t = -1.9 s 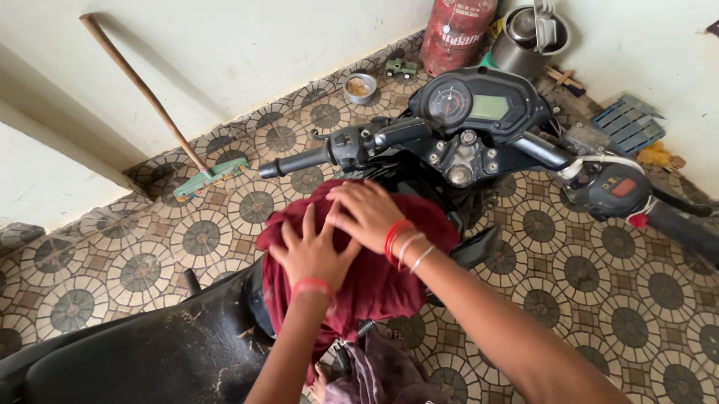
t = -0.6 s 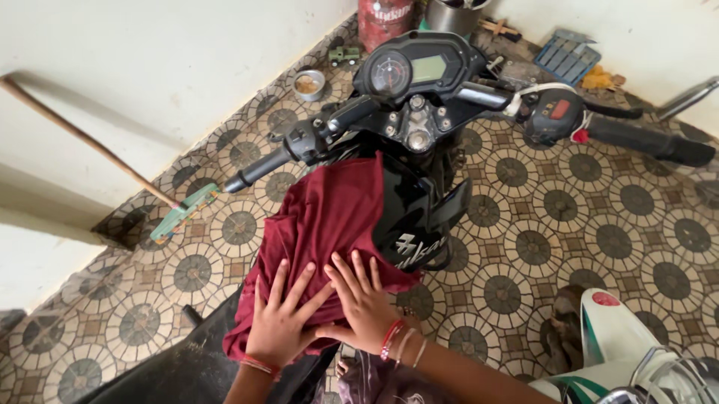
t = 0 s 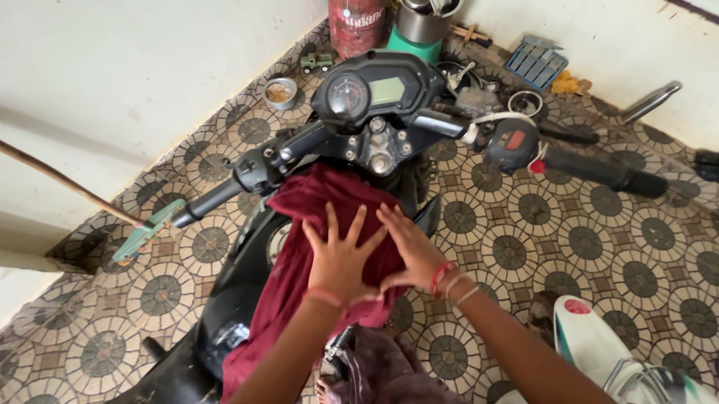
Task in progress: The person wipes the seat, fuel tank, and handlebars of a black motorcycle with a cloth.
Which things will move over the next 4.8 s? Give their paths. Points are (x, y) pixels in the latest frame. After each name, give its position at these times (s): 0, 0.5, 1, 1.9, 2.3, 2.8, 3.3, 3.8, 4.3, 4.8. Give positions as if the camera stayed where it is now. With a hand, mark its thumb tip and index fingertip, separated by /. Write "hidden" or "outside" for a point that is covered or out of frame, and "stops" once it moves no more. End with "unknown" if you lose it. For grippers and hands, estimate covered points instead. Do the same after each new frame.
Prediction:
maroon cloth: (317, 264) (344, 246) (348, 198) (328, 202) (377, 84) (377, 112) (360, 107) (376, 97) (366, 103) (372, 90)
left hand: (379, 301)/(382, 227) (385, 235)/(387, 212) (325, 137)/(334, 109) (313, 126)/(317, 107) (373, 30)/outside (399, 79)/(387, 49) (404, 116)/(395, 85) (395, 64)/(387, 39) (402, 101)/(399, 68) (401, 66)/(394, 37)
right hand: (380, 292)/(382, 213) (388, 232)/(389, 192) (349, 126)/(336, 106) (334, 122)/(320, 100) (401, 35)/(398, 3) (403, 104)/(389, 30) (409, 117)/(388, 66) (392, 80)/(389, 33) (410, 117)/(398, 60) (402, 80)/(399, 36)

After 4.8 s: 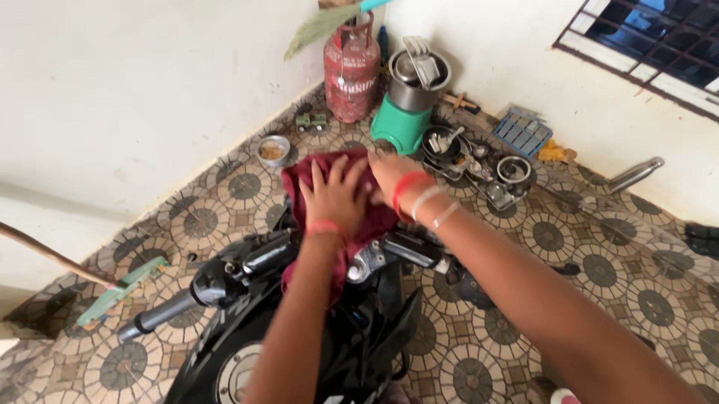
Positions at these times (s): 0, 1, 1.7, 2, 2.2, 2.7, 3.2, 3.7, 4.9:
maroon cloth: (339, 208) (342, 210) (349, 212) (337, 212) (329, 222) (350, 213) (329, 243) (381, 242) (401, 249)
left hand: (369, 188)/(363, 158) (365, 193)/(356, 161) (355, 173)/(349, 149) (361, 204)/(352, 167) (367, 238)/(365, 200) (356, 171)/(350, 151) (356, 251)/(358, 216) (375, 240)/(379, 210) (432, 224)/(422, 214)
right hand: (372, 197)/(370, 153) (373, 195)/(367, 159) (362, 179)/(366, 159) (377, 200)/(363, 159) (391, 223)/(371, 180) (364, 169)/(363, 155) (373, 211)/(377, 210) (438, 261)/(434, 198) (475, 281)/(490, 229)

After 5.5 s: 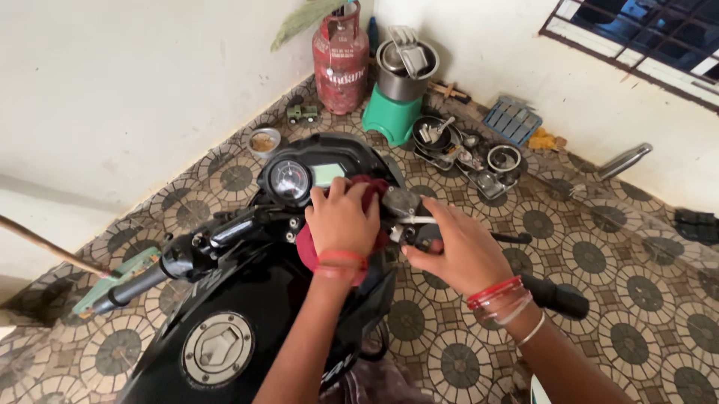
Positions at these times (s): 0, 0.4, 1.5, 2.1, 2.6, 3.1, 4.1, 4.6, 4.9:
maroon cloth: (346, 224) (374, 228) (406, 293) (430, 252) (419, 233) (444, 260) (337, 175) (329, 182) (331, 200)
left hand: (374, 197)/(365, 189) (413, 248)/(405, 225) (433, 261)/(429, 233) (451, 245)/(443, 225) (422, 203)/(412, 191) (451, 180)/(435, 155) (330, 181)/(305, 150) (322, 178)/(310, 160) (343, 183)/(329, 158)
right hand: (408, 255)/(428, 204) (413, 261)/(427, 212) (438, 282)/(435, 232) (451, 285)/(438, 216) (441, 274)/(436, 197) (447, 251)/(411, 164) (334, 169)/(320, 138) (324, 159)/(307, 139) (346, 175)/(330, 150)

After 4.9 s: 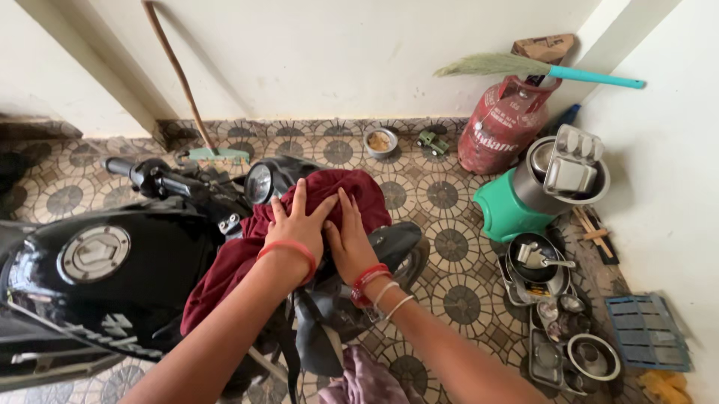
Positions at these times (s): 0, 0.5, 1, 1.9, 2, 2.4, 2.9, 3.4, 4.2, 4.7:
maroon cloth: (294, 230) (303, 198) (313, 220) (333, 210) (325, 207) (345, 209) (315, 223) (329, 229) (330, 214) (347, 210)
left hand: (321, 226)/(336, 195) (328, 169)/(327, 155) (355, 210)/(355, 180) (351, 168)/(343, 157) (346, 161)/(336, 151) (370, 195)/(361, 174) (335, 161)/(315, 167) (359, 183)/(347, 189) (404, 221)/(402, 211) (375, 245)/(379, 220)
right hand: (329, 223)/(343, 189) (336, 170)/(336, 153) (363, 202)/(367, 182) (355, 180)/(356, 161) (348, 169)/(344, 161) (373, 200)/(371, 175) (342, 178)/(333, 177) (372, 188)/(366, 183) (401, 233)/(404, 221) (379, 261)/(396, 227)

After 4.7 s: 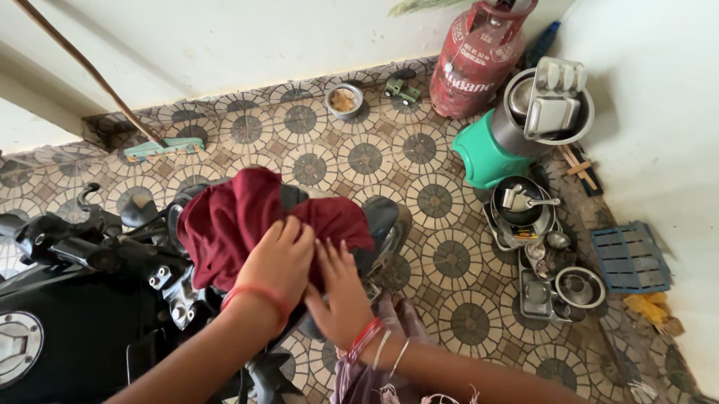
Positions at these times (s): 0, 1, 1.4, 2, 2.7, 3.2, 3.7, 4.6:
maroon cloth: (261, 233) (259, 231) (261, 236) (231, 224) (256, 227) (230, 232) (239, 233) (264, 258)
left hand: (301, 266)/(303, 235) (312, 242)/(309, 227) (310, 235)/(306, 210) (236, 169)/(232, 172) (272, 274)/(262, 225) (231, 163)/(226, 167) (278, 186)/(272, 180) (298, 261)/(292, 234)
right hand: (307, 286)/(323, 240) (317, 262)/(321, 224) (315, 248)/(319, 217) (246, 176)/(246, 171) (283, 292)/(277, 238) (238, 176)/(240, 164) (290, 203)/(284, 184) (308, 268)/(311, 235)

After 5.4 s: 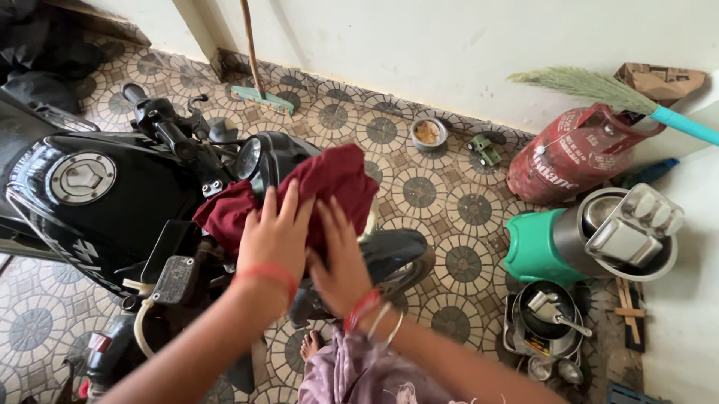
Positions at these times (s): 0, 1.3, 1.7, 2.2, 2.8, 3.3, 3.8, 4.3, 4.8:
maroon cloth: (294, 208) (298, 188) (301, 189) (293, 186) (275, 188) (288, 187) (291, 187) (308, 183) (327, 181)
left hand: (302, 245)/(305, 195) (309, 222)/(299, 186) (303, 162)/(288, 141) (311, 212)/(293, 189) (258, 170)/(246, 163) (303, 223)/(284, 203) (296, 194)/(270, 186) (347, 219)/(322, 205) (360, 207)/(334, 187)
right hand: (307, 254)/(320, 205) (317, 234)/(317, 184) (310, 175)/(300, 141) (322, 224)/(307, 181) (265, 171)/(245, 154) (322, 218)/(292, 190) (300, 188)/(268, 175) (351, 200)/(319, 185) (358, 199)/(327, 172)

